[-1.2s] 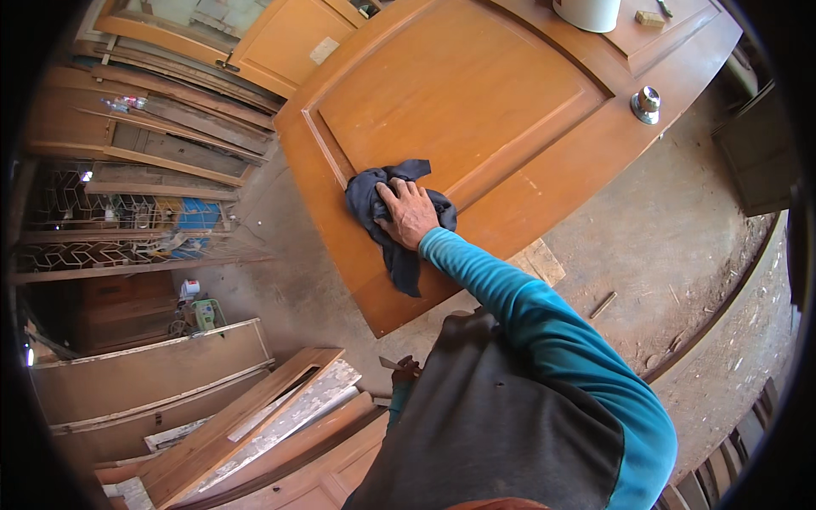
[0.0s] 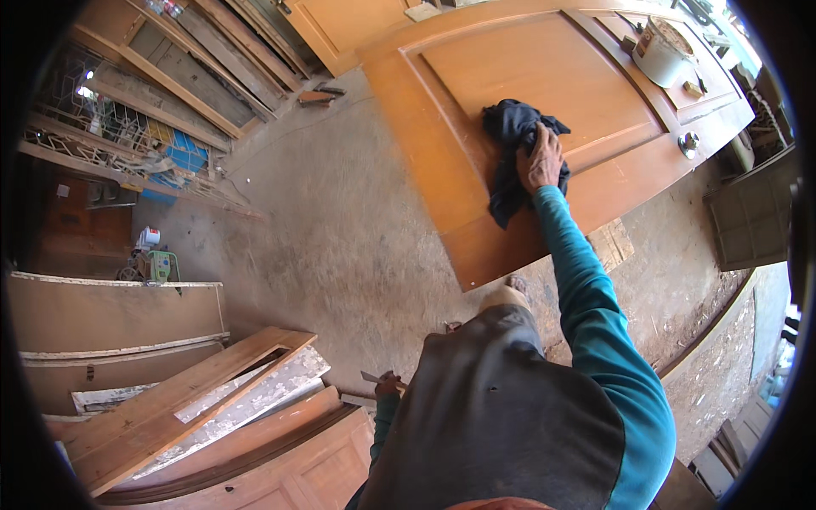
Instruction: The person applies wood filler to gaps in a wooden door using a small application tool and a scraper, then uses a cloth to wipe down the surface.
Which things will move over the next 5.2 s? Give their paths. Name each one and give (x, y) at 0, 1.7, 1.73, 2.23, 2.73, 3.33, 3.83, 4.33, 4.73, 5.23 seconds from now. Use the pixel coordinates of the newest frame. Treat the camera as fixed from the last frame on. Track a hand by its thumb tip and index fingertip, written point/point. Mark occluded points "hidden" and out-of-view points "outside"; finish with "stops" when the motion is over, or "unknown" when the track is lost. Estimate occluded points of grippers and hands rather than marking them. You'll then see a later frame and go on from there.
dark wiping cloth: (515, 150) (575, 111) (579, 129) (319, 121) (394, 175) (342, 158) (343, 110) (336, 126) (410, 156) (522, 176)
scraper with yellow handle: (379, 380) (302, 165) (313, 152) (309, 200) (288, 209) (305, 212) (310, 119) (318, 111) (336, 142) (380, 205)
small dark rag: hidden (387, 181) (387, 181) (387, 181) (387, 181) (339, 160) hidden hidden hidden hidden
left hand: (393, 371)/(391, 368) (317, 159)/(322, 166) (319, 149)/(325, 156) (307, 190)/(312, 197) (293, 203)/(300, 211) (307, 212)/(310, 208) (319, 118)/(339, 121) (322, 109)/(349, 118) (335, 123)/(367, 137) (390, 198)/(392, 197)
right hand: (524, 147)/(540, 124) (590, 99)/(611, 108) (582, 116)/(602, 122) (333, 113)/(341, 112) (391, 178)/(401, 176) (338, 165)/(344, 160) (316, 121)/(324, 105) (325, 158)/(333, 123) (412, 177)/(431, 149) (572, 170)/(583, 144)

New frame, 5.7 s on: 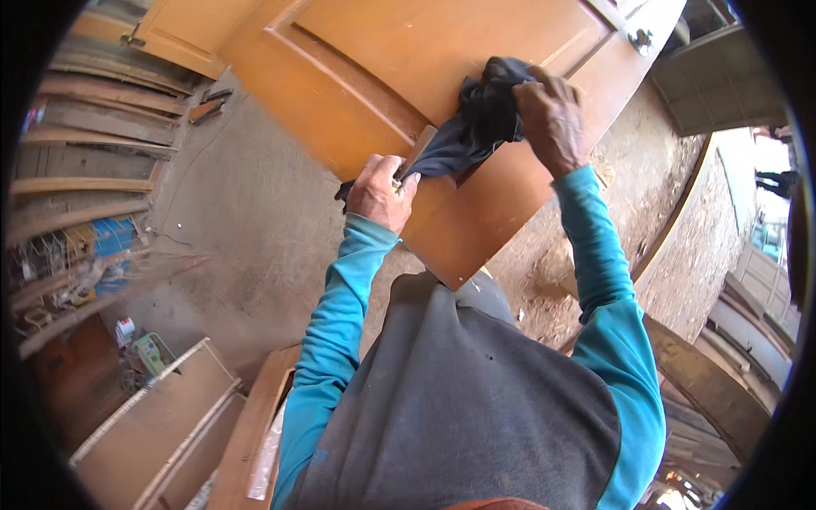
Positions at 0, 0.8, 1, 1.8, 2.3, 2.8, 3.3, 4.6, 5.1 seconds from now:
dark wiping cloth: (474, 125) (446, 328) (494, 283) (501, 117) (642, 58) (488, 228) (427, 175) (528, 196) (517, 213)
scraper with yellow handle: (411, 159) (402, 331) (431, 288) (422, 261) (377, 324) (339, 420) (357, 403) (390, 258) (454, 235)
left hand: (414, 180)/(399, 160) (434, 341)/(419, 304) (462, 296)/(449, 261) (415, 240)/(405, 236) (370, 307)/(361, 295) (330, 413)/(321, 397) (342, 400)/(335, 387) (405, 249)/(390, 231) (484, 233)/(466, 211)
right hand: (526, 101)/(526, 88) (453, 363)/(445, 290) (514, 293)/(506, 241) (529, 158)/(501, 124) (631, 77)/(626, 60) (544, 218)/(517, 206) (430, 209)/(420, 189) (534, 191)/(516, 176) (559, 193)/(546, 174)

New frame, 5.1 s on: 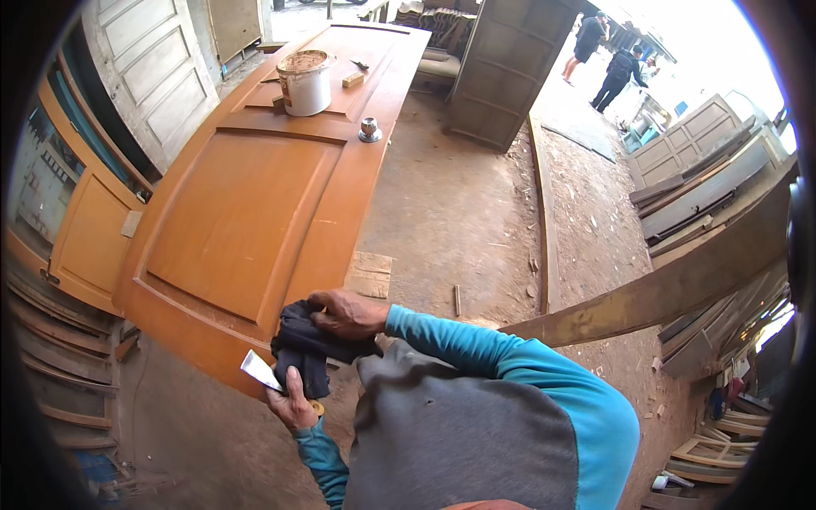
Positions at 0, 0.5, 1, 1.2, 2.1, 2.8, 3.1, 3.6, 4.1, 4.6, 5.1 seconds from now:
dark wiping cloth: (306, 344) (315, 323) (303, 376) (310, 366) hidden (211, 355) (241, 367) (301, 385) (320, 366) (496, 37) (344, 416)
scraper with yellow handle: (275, 381) (248, 365) (251, 381) (265, 369) (288, 463) (426, 492) (462, 469) (445, 463) (433, 469) (444, 475) (382, 490)
left hand: (289, 370)/(280, 362) (276, 362)/(268, 349) (283, 374)/(270, 363) (291, 368)/(278, 360) (285, 450)/(286, 447) (421, 480)/(421, 479) (453, 462)/(455, 460) (444, 456)/(445, 454) (436, 464)/(436, 463) (431, 470)/(433, 469) (377, 482)/(379, 480)
right hand: (319, 313)/(311, 305) (353, 245)/(352, 243) (331, 367)/(303, 353) (339, 355)/(320, 341) unknown

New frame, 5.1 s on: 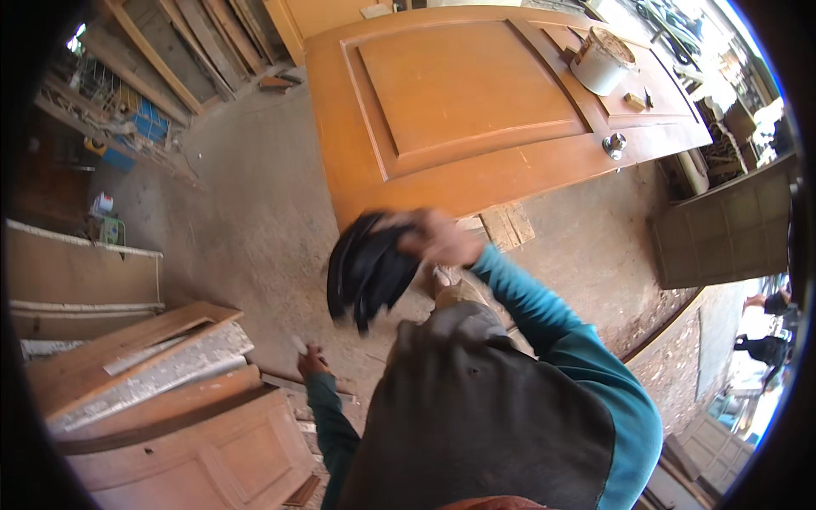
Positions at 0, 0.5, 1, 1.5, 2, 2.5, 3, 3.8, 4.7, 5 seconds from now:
dark wiping cloth: (370, 268) (765, 250) (308, 177) (676, 120) (552, 199) (259, 54) (424, 8) hidden (478, 3) (545, 62)
scraper with yellow handle: (305, 349) (292, 340) (251, 261) (235, 255) (216, 221) (233, 162) (253, 113) hidden hidden (249, 102)
left hand: (311, 341)/(314, 342) (305, 332)/(305, 334) (260, 252)/(262, 256) (241, 257)/(242, 260) (223, 219)/(220, 223) (229, 159)/(229, 164) (256, 116)/(256, 120) (225, 146)/(222, 150) (244, 121)/(239, 125) (253, 110)/(248, 115)
right hand: (412, 244)/(387, 228) (732, 172)/(742, 186) (327, 152)/(314, 144) (615, 175)/(643, 159) (581, 70)/(602, 66) (278, 55)/(273, 50) (400, 35)/(409, 34) unknown

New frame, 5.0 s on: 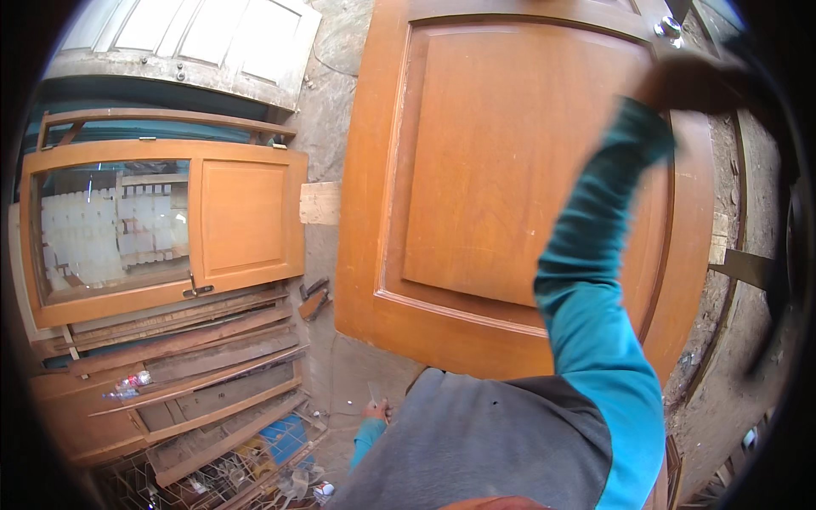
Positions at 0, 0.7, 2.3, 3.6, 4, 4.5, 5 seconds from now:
dark wiping cloth: (771, 166) (401, 156) (627, 276) (629, 289) (635, 284) stops
scraper with yellow handle: (375, 398) (417, 411) (504, 441) (578, 441) (581, 434) (573, 430) (521, 440)
left hand: (390, 398)/(390, 402) (423, 412)/(423, 412) (517, 439)/(514, 440) (589, 438)/(582, 443) (592, 430)/(583, 436) (582, 429)/(576, 432) (528, 439)/(526, 439)
right hand: (569, 39)/(565, 14) (473, 177)/(451, 154) (650, 282)/(656, 264) (636, 302)/(638, 284) (635, 303)/(637, 283) (650, 297)/(664, 264) (660, 279)/(680, 251)

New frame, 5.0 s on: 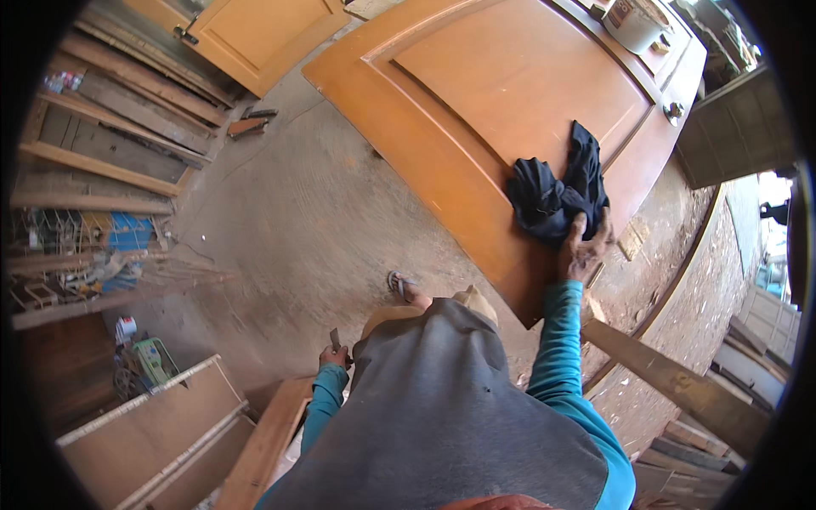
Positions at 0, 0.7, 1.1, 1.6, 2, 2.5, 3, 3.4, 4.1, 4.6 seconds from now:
scraper with yellow handle: (337, 343) (297, 278) (269, 226) (239, 160) (224, 146) (271, 78) (333, 14) (385, 11) outside outside
left hand: (346, 346)/(342, 347) (304, 281)/(299, 283) (277, 223)/(276, 229) (245, 160)/(245, 165) (230, 146)/(229, 152) (271, 82)/(270, 85) (338, 12)/(336, 21) (384, 8)/(377, 16) outside outside
right hand: (581, 216)/(607, 209) (599, 226)/(622, 230) (637, 249)/(642, 258) (424, 82)/(448, 80) (402, 71)/(426, 73) (400, 72)/(425, 74) (409, 76)/(428, 91) (418, 56)/(428, 65) (436, 27)/(442, 36) outside

